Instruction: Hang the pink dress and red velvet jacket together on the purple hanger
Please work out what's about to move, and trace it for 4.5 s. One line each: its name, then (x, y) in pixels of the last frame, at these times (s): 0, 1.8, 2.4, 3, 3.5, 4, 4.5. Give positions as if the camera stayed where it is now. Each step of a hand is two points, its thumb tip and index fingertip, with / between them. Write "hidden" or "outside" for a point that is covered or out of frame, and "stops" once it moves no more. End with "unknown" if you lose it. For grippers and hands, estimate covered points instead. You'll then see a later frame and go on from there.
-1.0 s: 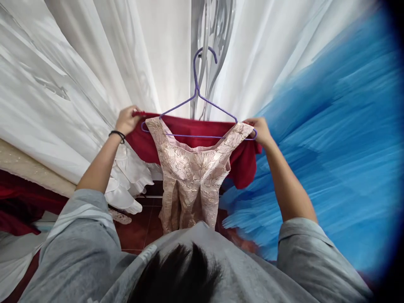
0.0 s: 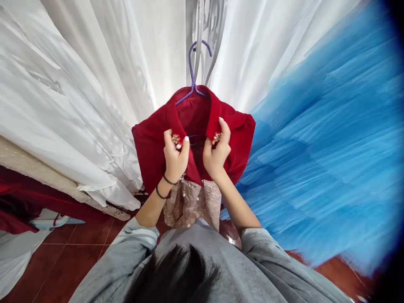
red velvet jacket: (194, 135) (203, 141) (201, 144) (200, 141) (197, 142) (197, 142) (194, 141)
left hand: (189, 140)/(185, 134) (186, 130)/(188, 131) (193, 119)/(195, 119) (195, 149)/(188, 150) (177, 134)/(175, 132) (149, 130)/(141, 116) (182, 129)/(152, 117)

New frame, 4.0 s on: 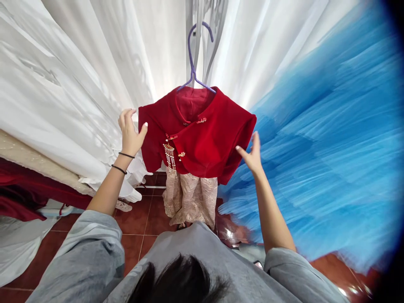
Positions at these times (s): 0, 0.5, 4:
red velvet jacket: (197, 136) (194, 135) (185, 236)
left hand: (148, 123)/(138, 109) (182, 123)/(150, 110) (128, 137)/(127, 126)

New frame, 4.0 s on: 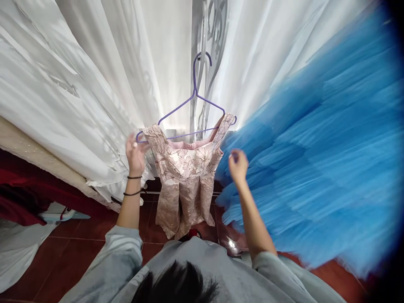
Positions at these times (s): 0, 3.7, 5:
pink brocade dress: (187, 178) (191, 205) (193, 174)
left hand: (138, 142)/(137, 133) (168, 202)/(171, 196) (165, 130)/(158, 132)

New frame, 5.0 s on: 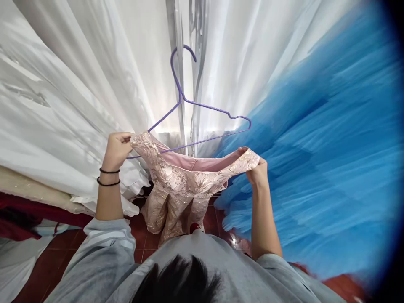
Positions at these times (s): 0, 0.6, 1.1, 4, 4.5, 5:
pink brocade dress: (184, 189) (207, 191) (196, 197) (171, 190) stops
red velvet jacket: (194, 227) (194, 227) (194, 227) (190, 216) (188, 204) (168, 237)
left hand: (148, 141)/(140, 144) (142, 135)/(140, 141) (153, 140)/(150, 134) unknown
right hand: (240, 155)/(242, 150) (243, 122)/(244, 112) (241, 122)/(233, 117) (201, 211)/(196, 210) (232, 194)/(225, 181) (221, 195)/(219, 199)

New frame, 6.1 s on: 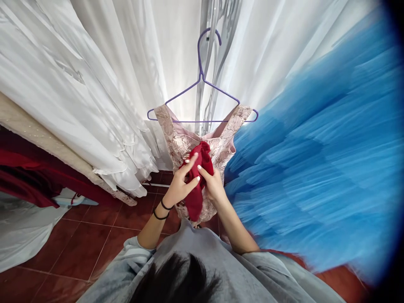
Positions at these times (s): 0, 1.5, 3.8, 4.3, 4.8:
red velvet jacket: (198, 178) (181, 191) hidden (235, 155) (201, 114)
left hand: (197, 177)/(195, 153) (133, 168)/(135, 167) unknown
right hand: (197, 166)/(195, 163) (232, 192)/(230, 198) unknown

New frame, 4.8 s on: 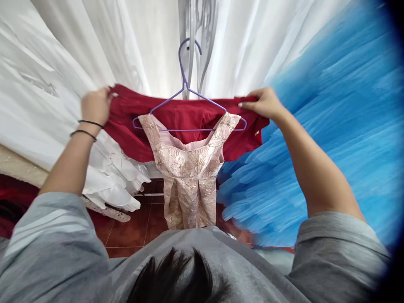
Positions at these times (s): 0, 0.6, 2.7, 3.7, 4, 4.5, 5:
red velvet jacket: (189, 120) (200, 114) (195, 149) (201, 139) (199, 139) (200, 141) (194, 141)
left hand: (113, 90)/(111, 95) (169, 110)/(169, 121) (186, 111)/(197, 105) (177, 113)/(179, 110) (177, 120)/(174, 116) (164, 114)/(159, 105) (151, 110)/(149, 122)
right hand: (244, 96)/(250, 98) (266, 115)/(269, 97) (174, 117)/(174, 117) (238, 98)/(240, 115) (238, 112)/(238, 119) (231, 125)/(234, 111) (226, 111)/(226, 110)

